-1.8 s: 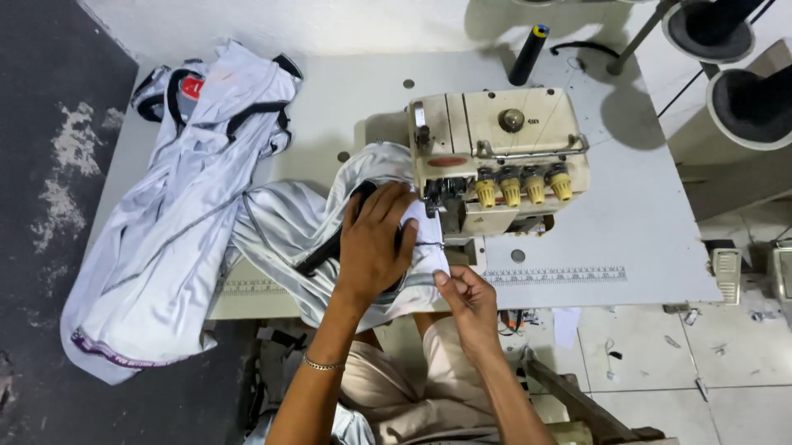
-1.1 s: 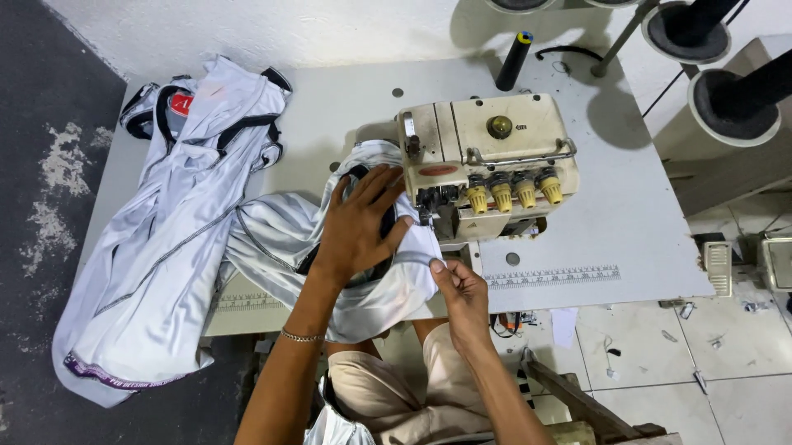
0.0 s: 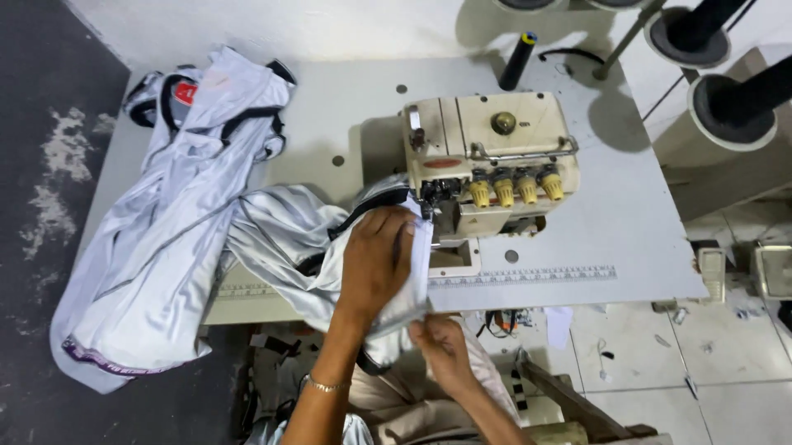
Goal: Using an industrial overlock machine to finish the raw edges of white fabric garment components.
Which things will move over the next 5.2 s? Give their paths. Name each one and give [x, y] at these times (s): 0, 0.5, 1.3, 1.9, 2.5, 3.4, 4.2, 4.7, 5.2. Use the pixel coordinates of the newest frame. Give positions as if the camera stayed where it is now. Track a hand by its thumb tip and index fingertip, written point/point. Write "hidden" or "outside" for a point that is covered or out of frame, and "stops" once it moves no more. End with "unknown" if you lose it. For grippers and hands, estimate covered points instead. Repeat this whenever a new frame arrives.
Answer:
white jersey with black trim: [316, 253] [320, 250] [319, 252] [317, 244] [310, 231] [301, 245] [314, 245] [310, 242] [308, 240]
left hand: [408, 227]/[416, 220] [419, 243]/[418, 224] [432, 239]/[416, 213] [414, 220]/[412, 196] [406, 188]/[405, 166] [375, 229]/[385, 210] [415, 231]/[411, 205] [414, 222]/[407, 196] [409, 209]/[405, 192]
right hand: [414, 325]/[434, 353] [426, 300]/[435, 321] [431, 295]/[433, 315] [431, 273]/[425, 287] [424, 253]/[419, 269] [426, 291]/[419, 290] [432, 282]/[429, 279] [430, 272]/[429, 268] [431, 261]/[430, 258]

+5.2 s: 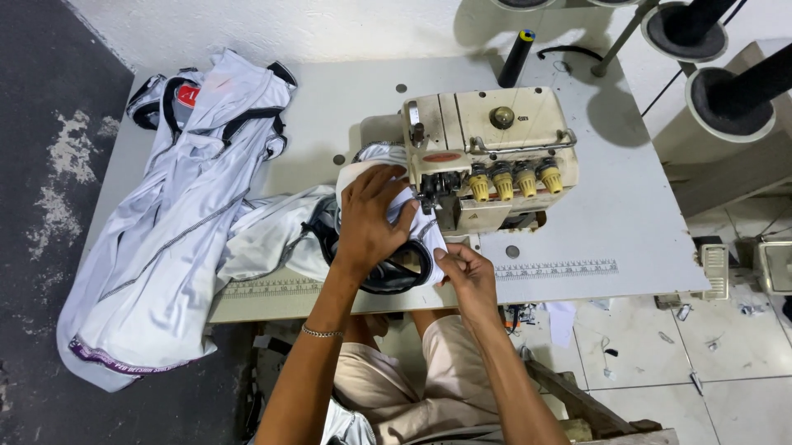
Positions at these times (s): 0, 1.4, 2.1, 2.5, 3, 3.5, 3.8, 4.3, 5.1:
white jersey with black trim: [316, 235] [329, 240] [323, 244] [340, 238] [351, 251] [330, 252] [332, 248] [326, 238] [324, 225]
left hand: [416, 202]/[411, 186] [409, 217]/[418, 196] [404, 179]/[404, 165] [360, 278]/[354, 304] [336, 229]/[330, 221] [413, 218]/[413, 197] [419, 213]/[414, 192] [410, 193]/[405, 167] [398, 151]/[396, 127]
right hand: [438, 254]/[436, 252] [438, 279]/[438, 280] [425, 266]/[434, 265] [429, 269]/[422, 276] [418, 299]/[425, 296] [432, 305]/[436, 305] [435, 298]/[452, 284] [429, 269]/[446, 256] [422, 223]/[438, 224]

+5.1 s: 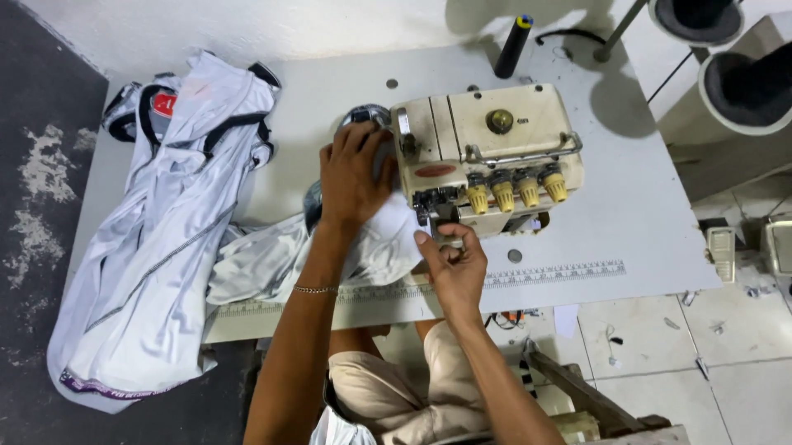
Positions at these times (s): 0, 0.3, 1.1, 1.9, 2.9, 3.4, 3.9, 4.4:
white jersey with black trim: [316, 241] [337, 228] [341, 240] [315, 236] [313, 231] [311, 227] [307, 221] [304, 223]
left hand: [391, 157]/[388, 132] [336, 250]/[315, 235] [338, 214]/[320, 188] [234, 155]/[226, 135] [414, 211]/[412, 188] [410, 200]/[409, 178] [419, 212]/[411, 190] [413, 230]/[418, 225]
right hand: [419, 236]/[438, 234] [429, 243]/[443, 239] [436, 248]/[439, 238] [434, 247]/[439, 236] [433, 235]/[439, 233] [437, 224]/[438, 231] [440, 218]/[438, 230] [482, 248]/[474, 253]

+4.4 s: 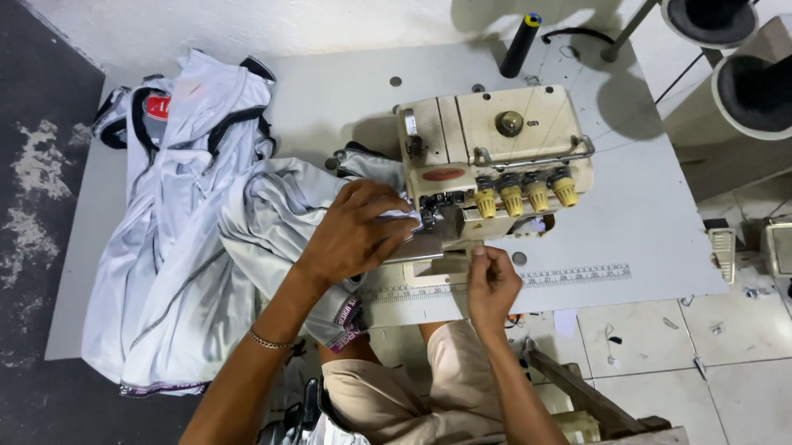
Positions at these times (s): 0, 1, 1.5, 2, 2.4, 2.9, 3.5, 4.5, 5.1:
white jersey with black trim: [297, 225] [296, 234] [296, 233] [298, 230] [295, 241] [303, 263] [317, 282] [316, 289] [311, 286]
left hand: [409, 233]/[415, 227] [398, 233]/[411, 232] [398, 233]/[413, 233] [399, 214]/[407, 211] [393, 204]/[408, 184] [392, 230]/[394, 201] [432, 307]/[432, 254] [435, 293]/[424, 235] [433, 290]/[420, 235]
right hand: [480, 251]/[471, 256] [477, 249]/[467, 258] [478, 249]/[468, 260] [476, 250]/[466, 260] [477, 252]/[467, 262] [389, 271]/[387, 263] [442, 296]/[442, 311] [448, 285]/[437, 291] [448, 291]/[435, 294]

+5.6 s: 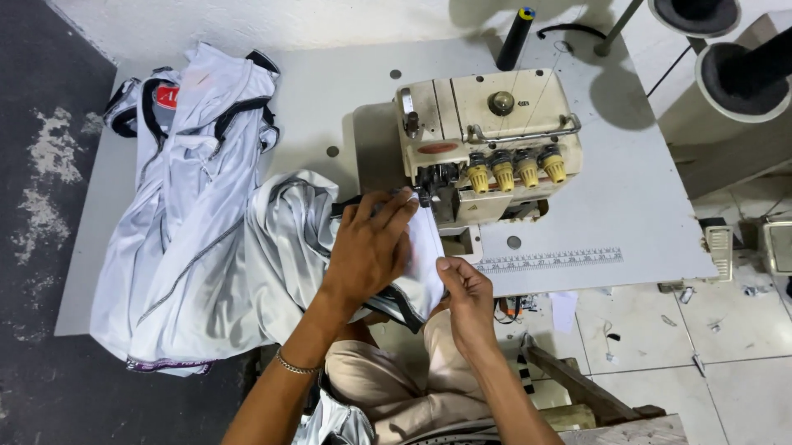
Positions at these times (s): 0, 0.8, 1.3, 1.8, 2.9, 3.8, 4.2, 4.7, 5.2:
white jersey with black trim: [316, 253] [320, 249] [318, 249] [316, 241] [305, 227] [343, 244] [300, 309] outside outside
left hand: [402, 231]/[417, 205] [390, 216]/[399, 203] [408, 222]/[409, 194] [406, 185]/[404, 163] [403, 162]/[403, 140] [436, 282]/[429, 255] [268, 408]/[263, 384] outside/[215, 441] [358, 415]/[349, 408]
right hand: [440, 262]/[432, 270] [431, 269]/[426, 275] [441, 263]/[445, 253] [435, 247]/[439, 244] [383, 264]/[392, 243] [483, 220]/[480, 224] [362, 318]/[359, 247] outside [410, 361]/[403, 350]

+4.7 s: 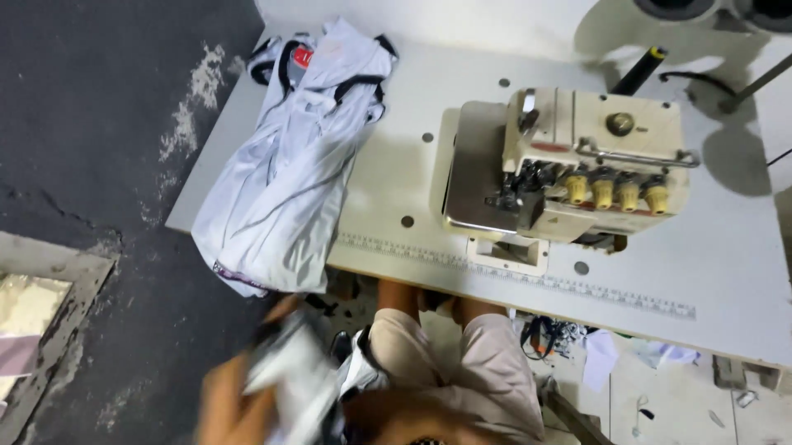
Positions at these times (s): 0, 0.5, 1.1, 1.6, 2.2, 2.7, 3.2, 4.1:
white jersey with black trim: [295, 377] [298, 403] [341, 360] stops
white jersey with black trim: [295, 161] [295, 161] [294, 149] [335, 149] [398, 150] [398, 157] [391, 188] [423, 195]
left hand: [259, 392]/[249, 357] [371, 383]/[365, 374] [341, 115]/[342, 96] unknown
right hand: [346, 428]/[340, 395] [441, 344]/[435, 333] [432, 365]/[428, 364] [421, 358]/[417, 337] [591, 344]/[571, 352] [496, 333]/[492, 321] [420, 247]/[435, 247] [506, 216]/[502, 205]

